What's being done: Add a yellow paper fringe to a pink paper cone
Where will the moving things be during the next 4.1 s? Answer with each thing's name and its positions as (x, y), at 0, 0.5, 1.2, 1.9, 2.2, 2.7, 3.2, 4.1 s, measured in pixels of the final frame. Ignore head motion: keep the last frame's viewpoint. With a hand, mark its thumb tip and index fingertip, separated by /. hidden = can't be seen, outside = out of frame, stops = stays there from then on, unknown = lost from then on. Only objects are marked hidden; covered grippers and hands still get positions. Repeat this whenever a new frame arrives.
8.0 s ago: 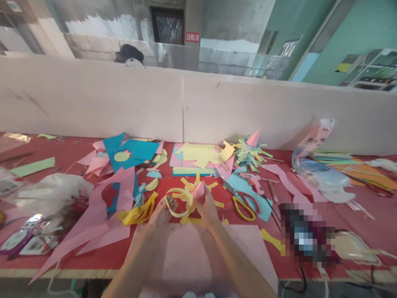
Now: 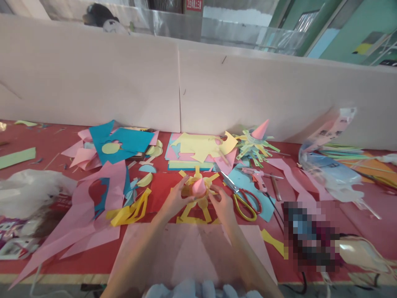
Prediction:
left hand: (193, 196)/(189, 177) (194, 197)/(192, 177) (171, 186)/(173, 190) (173, 188)/(174, 190) (175, 189)/(177, 188) (180, 196)/(190, 187) stops
right hand: (211, 193)/(211, 187) (212, 194)/(211, 190) (224, 197)/(228, 211) (223, 197)/(229, 210) (223, 197)/(229, 210) (227, 196)/(230, 210) (260, 181)/(265, 179) (260, 185)/(263, 182)

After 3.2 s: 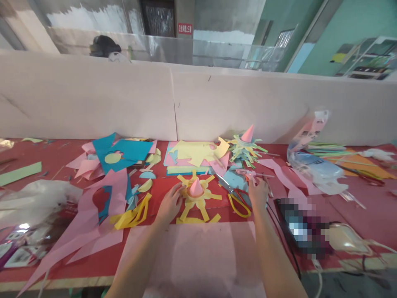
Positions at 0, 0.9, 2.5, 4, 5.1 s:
pale yellow paper ring: (195, 192) (195, 192) (195, 182) (204, 194) (201, 195)
pink hot glue gun: (249, 175) (248, 177) hidden (221, 195) hidden
left hand: (179, 197)/(185, 188) (179, 197)/(187, 190) (187, 188)/(188, 189) (202, 197)/(200, 191) (199, 200)/(196, 200)

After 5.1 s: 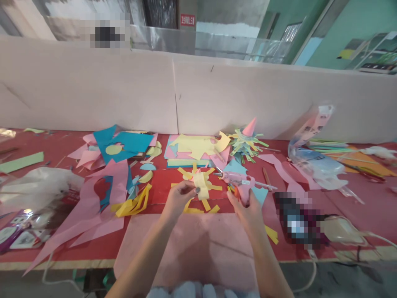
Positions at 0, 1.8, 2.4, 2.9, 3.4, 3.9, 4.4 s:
left hand: (199, 189)/(196, 189) (196, 189)/(191, 186) (195, 191)/(189, 188) (197, 189)/(191, 187) (199, 189)/(192, 184) (200, 188)/(190, 172) (199, 187)/(190, 171)

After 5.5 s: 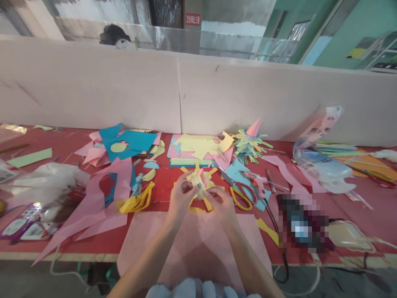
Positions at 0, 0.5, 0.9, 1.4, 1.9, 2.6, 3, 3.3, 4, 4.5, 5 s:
left hand: (199, 184)/(193, 173) (198, 184)/(192, 172) (201, 186)/(192, 171) (200, 187)/(190, 171) (199, 187)/(190, 172) (198, 185)/(190, 170) (197, 186)/(188, 171) (197, 186)/(189, 171) (187, 183)/(187, 181) (194, 185)/(194, 190) (191, 185)/(191, 190)
right hand: (206, 192)/(205, 196) (207, 192)/(206, 195) (207, 194)/(205, 197) (205, 195)/(203, 200) (204, 196)/(203, 199) (201, 195)/(200, 201) (200, 195)/(202, 205) (201, 195)/(202, 205) (206, 192)/(204, 199) (199, 195)/(198, 198) (219, 183)/(214, 185)

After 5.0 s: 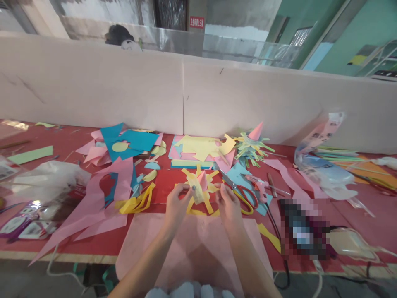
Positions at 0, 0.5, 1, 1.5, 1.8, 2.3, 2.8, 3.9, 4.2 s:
pale yellow paper ring: (197, 190) (184, 170) (208, 179) (201, 186) stops
left hand: (193, 188)/(193, 192) (183, 171)/(182, 173) (203, 182)/(206, 184) (190, 181)/(188, 182) (194, 183)/(193, 176) (190, 181)/(191, 177) (183, 186)/(185, 182) stops
right hand: (222, 186)/(216, 188) (210, 231)/(214, 235) (219, 235)/(224, 239) (220, 189)/(220, 192) (214, 183)/(214, 180) (212, 184)/(210, 182) (245, 192)/(242, 192) (252, 197)/(256, 192) (253, 197)/(256, 192)

